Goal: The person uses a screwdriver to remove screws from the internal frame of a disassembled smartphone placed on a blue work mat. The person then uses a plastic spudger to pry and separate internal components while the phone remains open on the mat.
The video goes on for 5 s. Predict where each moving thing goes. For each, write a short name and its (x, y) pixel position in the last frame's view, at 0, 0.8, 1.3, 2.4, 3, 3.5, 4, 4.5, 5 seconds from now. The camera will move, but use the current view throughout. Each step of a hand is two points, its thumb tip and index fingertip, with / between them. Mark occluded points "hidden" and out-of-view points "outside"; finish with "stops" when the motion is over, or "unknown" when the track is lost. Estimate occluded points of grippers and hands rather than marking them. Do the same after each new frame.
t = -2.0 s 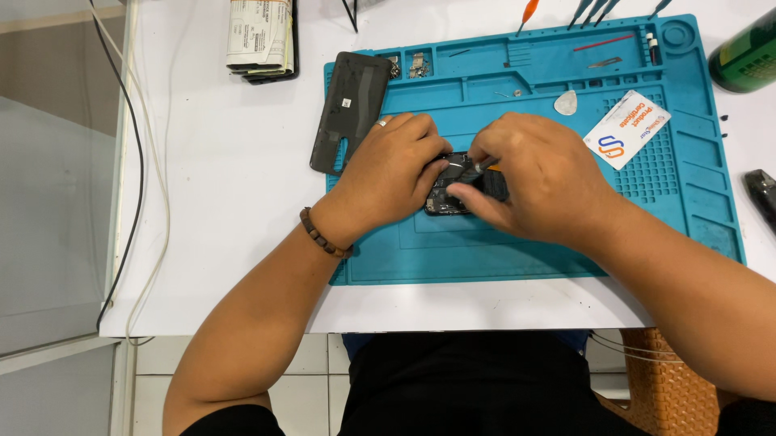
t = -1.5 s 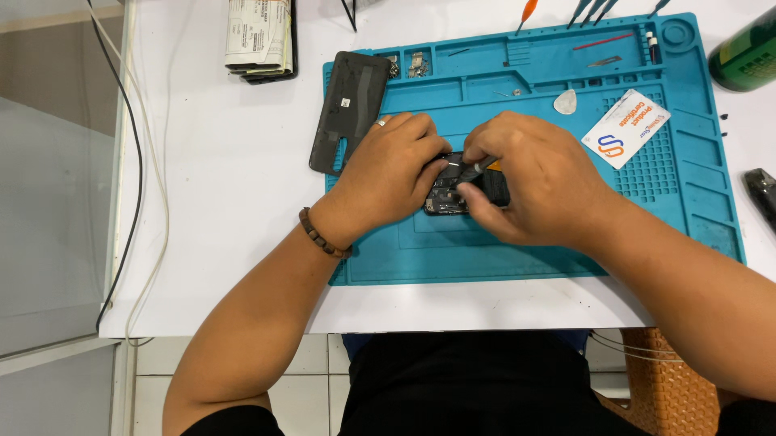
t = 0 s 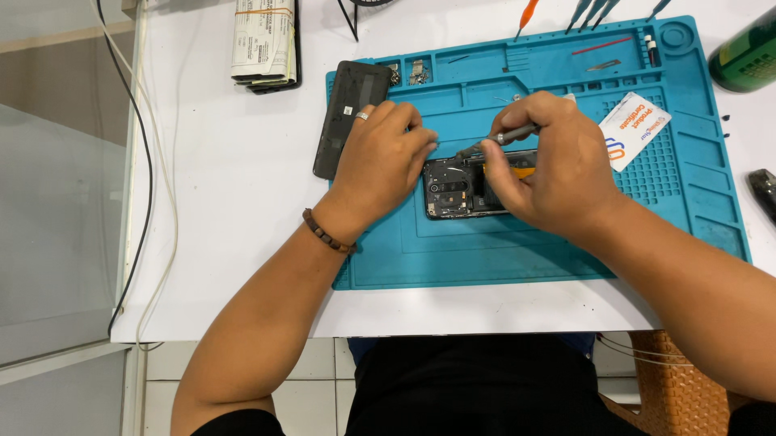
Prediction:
gray precision screwdriver: (501, 138) (488, 144) (486, 145) (470, 153) (480, 151) (477, 148) (473, 157) (476, 155) (483, 148)
left hand: (431, 141)/(429, 143) (438, 151)/(438, 157) stops
right hand: (487, 144)/(510, 119) (477, 154)/(489, 131) (475, 155)/(488, 129) (455, 160)/(469, 144) (458, 154)/(490, 157) (453, 175)/(475, 136) (470, 169)/(472, 149) (470, 164)/(480, 147) (461, 156)/(492, 158)

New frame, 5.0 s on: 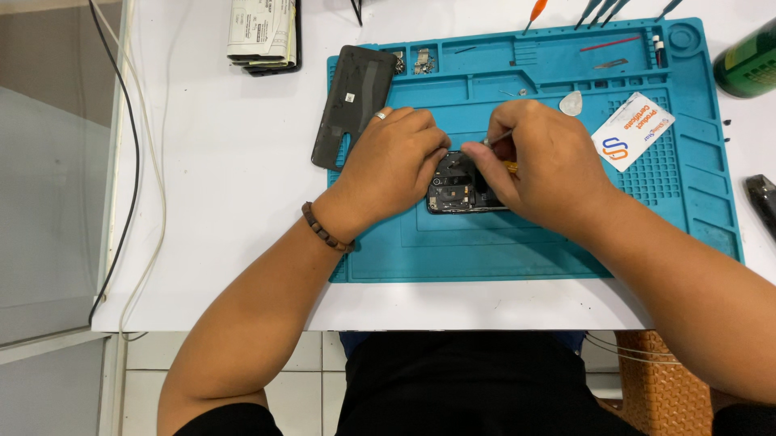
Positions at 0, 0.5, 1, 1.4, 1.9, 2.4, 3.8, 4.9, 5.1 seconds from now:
left hand: (445, 148)/(442, 154) (450, 164)/(451, 146) (449, 161)/(454, 140) (448, 163)/(453, 141) (450, 163)/(453, 140) (449, 162)/(454, 139) (448, 161)/(454, 139) (442, 151)/(450, 140) (440, 152)/(451, 146)
right hand: (466, 149)/(498, 152) (460, 159)/(495, 130) (467, 163)/(489, 129) (478, 158)/(487, 140) (479, 154)/(492, 138) (470, 151)/(497, 148) (477, 160)/(491, 133) (482, 155)/(499, 127) (490, 144)/(514, 119)

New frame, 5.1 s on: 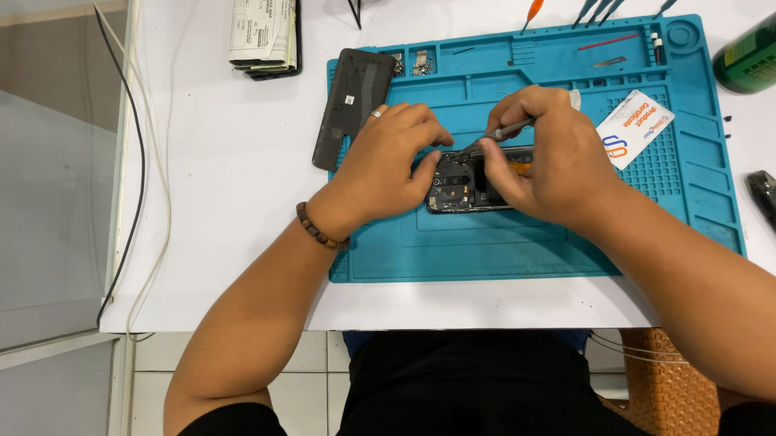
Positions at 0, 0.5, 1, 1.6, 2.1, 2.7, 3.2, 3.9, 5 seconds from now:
gray precision screwdriver: (500, 133) (512, 123) (496, 126) (478, 132) (483, 125) (482, 131) stops
left hand: (438, 153)/(449, 147) (438, 133)/(436, 136) (430, 135)/(426, 140) (438, 156)/(439, 158) (435, 157)/(450, 153) stops
right hand: (488, 145)/(511, 119) (498, 128)/(532, 103) (481, 137)/(505, 108) (465, 142)/(480, 121) (463, 134)/(490, 115) (462, 136)/(492, 137) (454, 156)/(493, 121) (468, 136)/(497, 140) (459, 151)/(491, 126)

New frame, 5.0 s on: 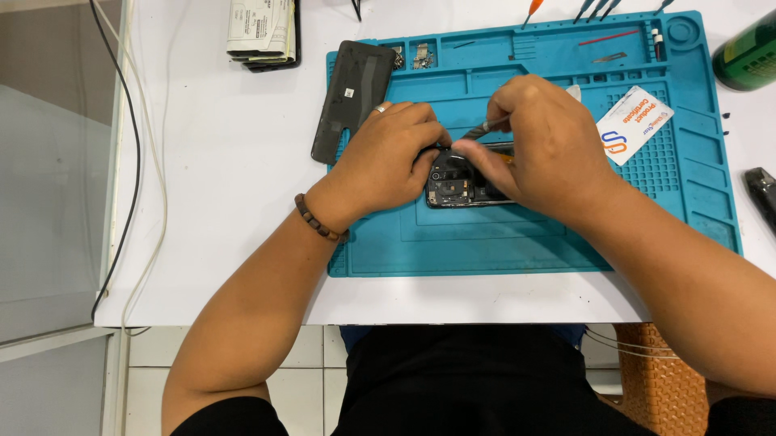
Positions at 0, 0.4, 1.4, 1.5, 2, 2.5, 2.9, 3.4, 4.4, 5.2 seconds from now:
left hand: (435, 148)/(446, 149) (435, 150)/(446, 150) (435, 148)/(448, 146) (435, 149)/(448, 149) (435, 148)/(448, 148) (434, 149)/(447, 148) (435, 149)/(448, 147) (435, 145)/(446, 144) (443, 153)/(446, 142) (434, 125)/(429, 133)
right hand: (460, 145)/(493, 120) (485, 144)/(487, 124) (478, 139)/(488, 121) (483, 141)/(484, 121) (483, 141)/(488, 121) (482, 141)/(488, 120) (474, 136)/(494, 127) (489, 134)/(504, 114) (486, 130)/(508, 102) (486, 131)/(508, 102)

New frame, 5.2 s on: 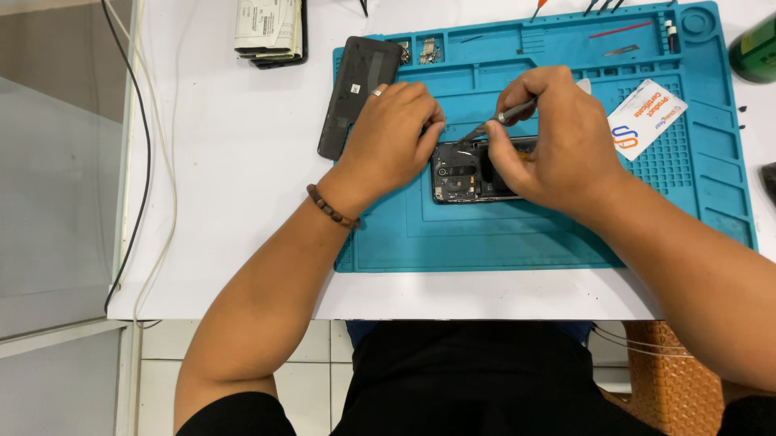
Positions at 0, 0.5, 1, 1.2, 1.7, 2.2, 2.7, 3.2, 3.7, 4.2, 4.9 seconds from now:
gray precision screwdriver: (503, 116) (488, 126) (472, 131) (462, 130) (480, 130) (472, 137) (473, 141) (474, 142) (480, 136) stops
left hand: (441, 121)/(435, 130) (433, 131)/(431, 136) (435, 156)/(438, 148) stops
right hand: (493, 128)/(516, 97) (479, 137)/(501, 110) (451, 136)/(479, 126) (454, 143)/(464, 119) (450, 131)/(485, 122) (452, 164)/(465, 124) (472, 152)/(477, 134) (461, 146)/(477, 133) (456, 139)/(484, 127) (449, 154)/(480, 124) (448, 151)/(484, 127)

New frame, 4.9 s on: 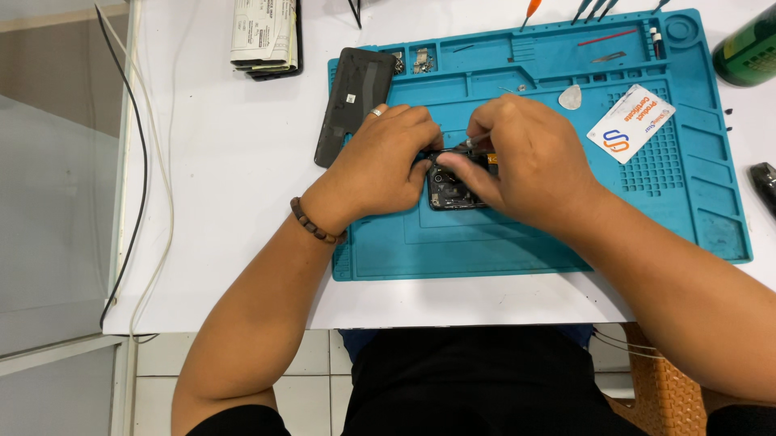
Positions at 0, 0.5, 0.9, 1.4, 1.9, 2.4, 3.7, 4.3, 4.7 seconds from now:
right hand: (442, 158)/(477, 133) (453, 161)/(466, 134) (463, 155)/(467, 137) (455, 150)/(473, 136) (444, 152)/(480, 135) (444, 161)/(473, 137) (444, 156)/(475, 131) stops

